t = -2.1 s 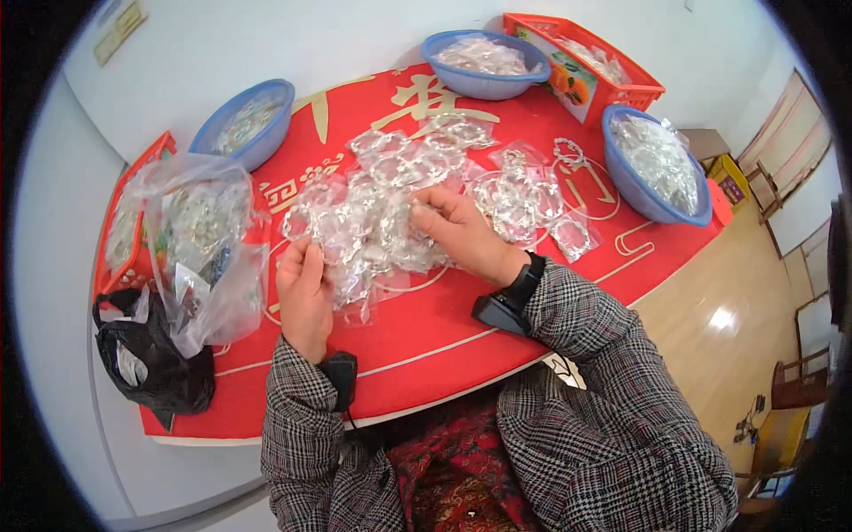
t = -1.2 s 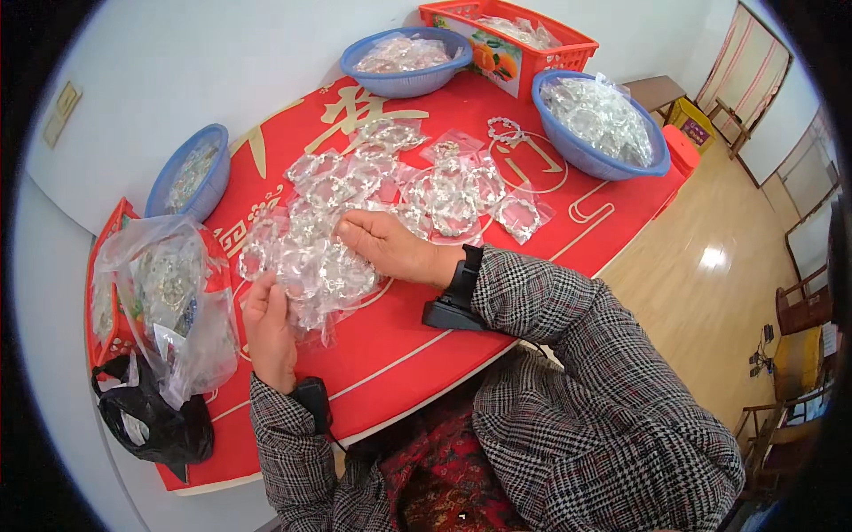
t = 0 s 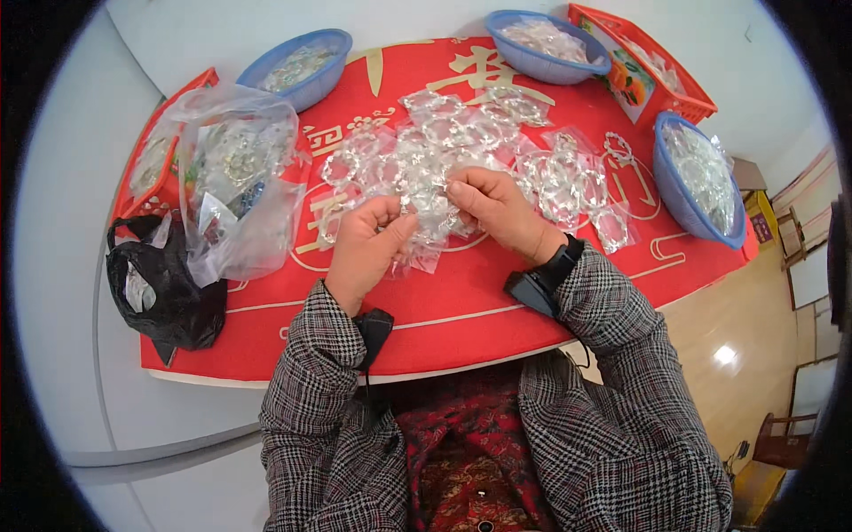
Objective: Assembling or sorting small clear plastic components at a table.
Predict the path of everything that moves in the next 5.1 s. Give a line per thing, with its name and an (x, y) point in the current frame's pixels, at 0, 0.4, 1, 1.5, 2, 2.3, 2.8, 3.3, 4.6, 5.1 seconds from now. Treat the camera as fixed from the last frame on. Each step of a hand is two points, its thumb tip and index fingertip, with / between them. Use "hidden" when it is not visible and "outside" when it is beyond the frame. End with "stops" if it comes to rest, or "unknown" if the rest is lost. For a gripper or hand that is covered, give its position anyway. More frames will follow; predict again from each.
small bunch of bagged bracelets: (426, 206) (437, 201) (438, 200) (426, 201) (423, 196) (418, 196) (417, 187) (391, 137) hidden hidden
left hand: (413, 218)/(415, 216) (412, 212)/(412, 211) (422, 220)/(416, 218) (415, 224)/(418, 220) (399, 208)/(396, 211) (392, 204)/(387, 205) (395, 206)/(393, 201) (363, 178)/(373, 187) (358, 186)/(365, 201) (355, 192)/(361, 201)
right hand: (451, 187)/(442, 196) (460, 182)/(455, 193) (460, 181)/(450, 186) (455, 184)/(447, 191) (459, 183)/(447, 183) (457, 188)/(443, 180) (450, 193)/(443, 194) (410, 137)/(410, 147) (405, 299)/(392, 289) (408, 283)/(398, 274)

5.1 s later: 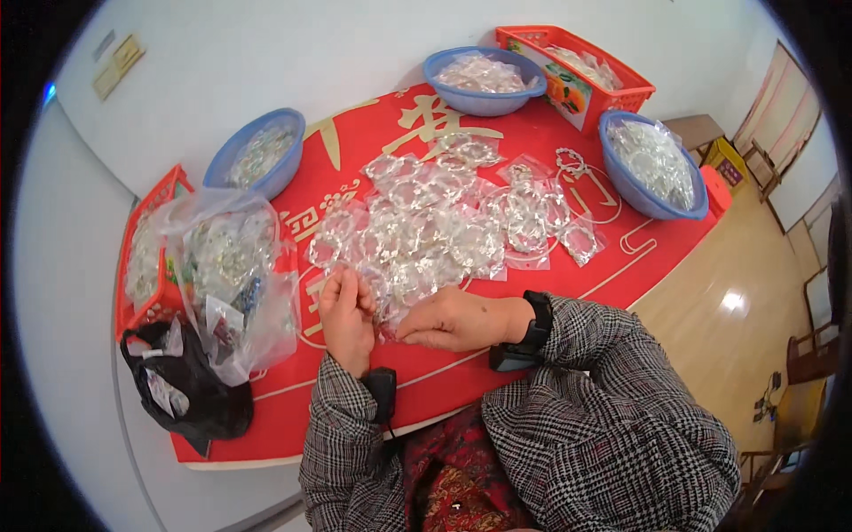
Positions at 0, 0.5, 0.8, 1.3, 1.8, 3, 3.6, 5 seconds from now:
stack of bagged silver bracelets: (524, 219) (524, 219) (524, 219) (524, 219) (524, 219) (524, 219) (517, 216) (430, 263)
left hand: (347, 272)/(354, 278) (336, 283)/(348, 315) outside/(430, 530) outside (339, 524)/(314, 490) (318, 267)/(329, 299) (334, 264)/(344, 297) (412, 273)/(416, 272)
right hand: (415, 344)/(404, 339) (412, 322)/(402, 316) (413, 316)/(404, 315) (424, 310)/(414, 311) (429, 310)/(420, 310) (458, 288)/(449, 281) (553, 192)/(550, 180) (460, 251)/(455, 247)

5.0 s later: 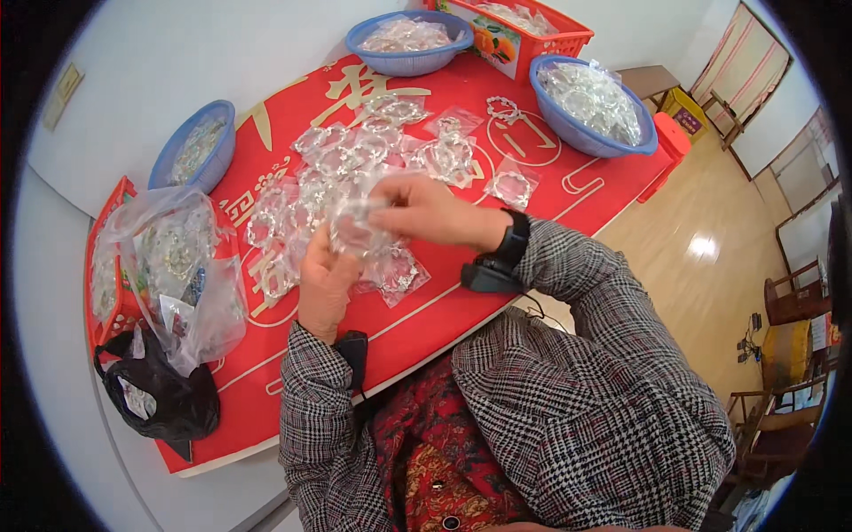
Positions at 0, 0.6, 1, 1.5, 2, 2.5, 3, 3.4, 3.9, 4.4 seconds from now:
bunch of bagged silver bracelets: (446, 160) (437, 153) (337, 185) (327, 220) (314, 215) (325, 209) (325, 212) (322, 214) (323, 212) (310, 225)
left hand: (337, 234)/(342, 232) (331, 237)/(306, 219) (327, 236)/(318, 219) (314, 233)/(319, 224) (305, 235)/(302, 228) (338, 228)/(321, 210) (334, 237)/(313, 215) (326, 238)/(306, 215) (322, 242)/(303, 219) (307, 240)/(291, 223)
right hand: (381, 204)/(378, 201) (438, 148)/(442, 121) (368, 178)/(363, 176) (363, 206)/(355, 204) (376, 169)/(381, 171) (373, 201)/(372, 204) (373, 205)/(379, 216) (363, 211)/(372, 220) (358, 218)/(366, 218) (421, 184)/(418, 173)

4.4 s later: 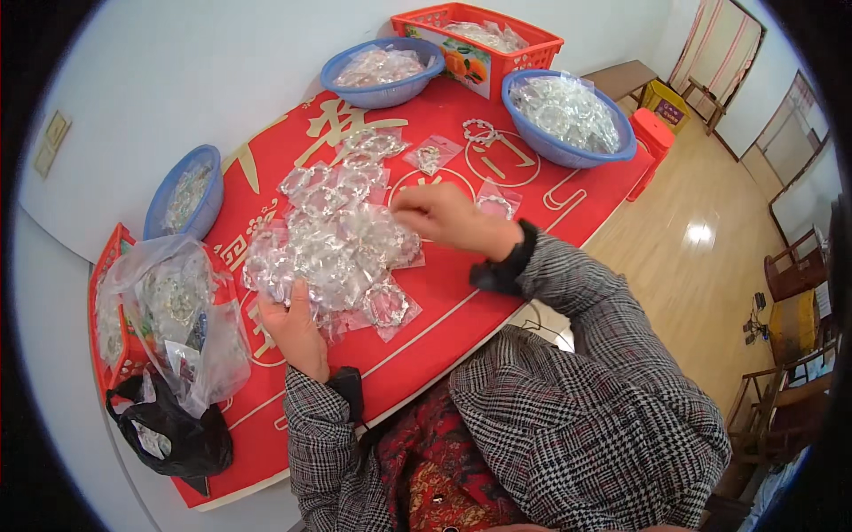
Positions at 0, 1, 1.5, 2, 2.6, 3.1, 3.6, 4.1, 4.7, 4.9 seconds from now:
silver bracelet in clear bag: (497, 205) (497, 222) (506, 247) (513, 238) (331, 186) hidden hidden hidden hidden hidden
handful of bagged bracelets: hidden hidden hidden hidden hidden (322, 255) (334, 258) (304, 217) (286, 254) (279, 258)
left hand: (300, 282)/(283, 267) (290, 290)/(259, 283) (312, 294)/(308, 288) (300, 288)/(297, 284) (294, 284)/(292, 281) (315, 285)/(278, 273) (339, 296)/(302, 260) (328, 243)/(297, 216) (314, 262)/(266, 245) (310, 266)/(261, 256)
right hand: (402, 220)/(398, 208) (488, 215)/(492, 196) (473, 236)/(477, 216) (504, 237)/(504, 208) (346, 182)/(346, 175) (389, 225)/(372, 181) (377, 239)/(365, 196) (320, 226)/(307, 203) (326, 216)/(303, 195) (381, 161)/(353, 136)

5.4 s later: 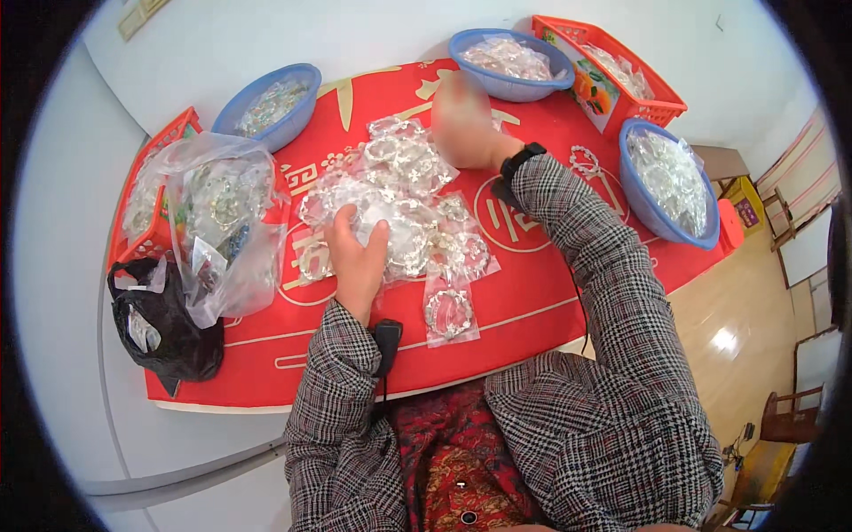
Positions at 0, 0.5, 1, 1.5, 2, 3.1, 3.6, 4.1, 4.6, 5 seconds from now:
handful of bagged bracelets: (366, 213) (357, 200) (359, 195) (364, 198) (365, 197) (382, 197) (383, 197) (387, 194) (393, 203) (381, 207)
clear packets of silver bracelets: (461, 118) (452, 109) (407, 154) (407, 168) (430, 155) (411, 171) (408, 178) (409, 177) (411, 178) (467, 103)
left hand: (380, 227)/(349, 208) (369, 218)/(351, 205) (363, 210)/(365, 203) (377, 219)/(375, 220) (383, 220)/(363, 215) (378, 217)/(379, 222) (382, 216)/(385, 226) (389, 222)/(391, 226) (385, 228)/(385, 229) (383, 228)/(385, 226)
right hand: (449, 151)/(430, 139) (466, 116)/(456, 101) (416, 167)/(406, 153) (422, 175)/(414, 176) (447, 154)/(453, 165) (439, 172)/(438, 167) (421, 196)/(424, 191) (427, 183)/(426, 182) (429, 189)/(428, 200) (514, 109)/(511, 122)

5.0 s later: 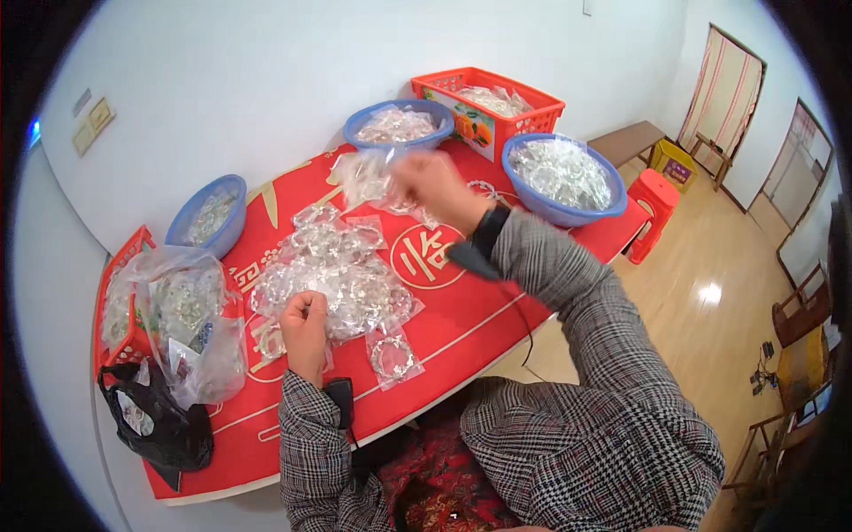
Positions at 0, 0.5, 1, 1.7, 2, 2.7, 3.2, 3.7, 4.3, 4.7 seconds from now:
handful of bagged bracelets: (317, 282) (328, 272) (337, 277) (338, 273) (292, 283) hidden hidden hidden hidden hidden
clear packets of silver bracelets: (365, 177) (345, 247) (345, 265) (346, 260) (370, 243) (365, 236) (377, 225) hidden hidden hidden
silver bracelet in clear bag: hidden hidden hidden hidden hidden hidden hidden (299, 282) (316, 269) (314, 259)
left hand: (322, 299)/(324, 297) (332, 298)/(301, 267) (332, 293)/(332, 287) (335, 293)/(336, 290) (280, 291)/(283, 291) (294, 238)/(286, 241) (323, 246)/(323, 241) (313, 284)/(304, 262) (308, 253)/(303, 243) (296, 247)/(291, 235)
right hand: (400, 170)/(400, 181) (361, 227)/(363, 232) (360, 259)/(361, 267) (362, 262)/(366, 268) (384, 227)/(388, 238) (384, 251)/(386, 255) stops

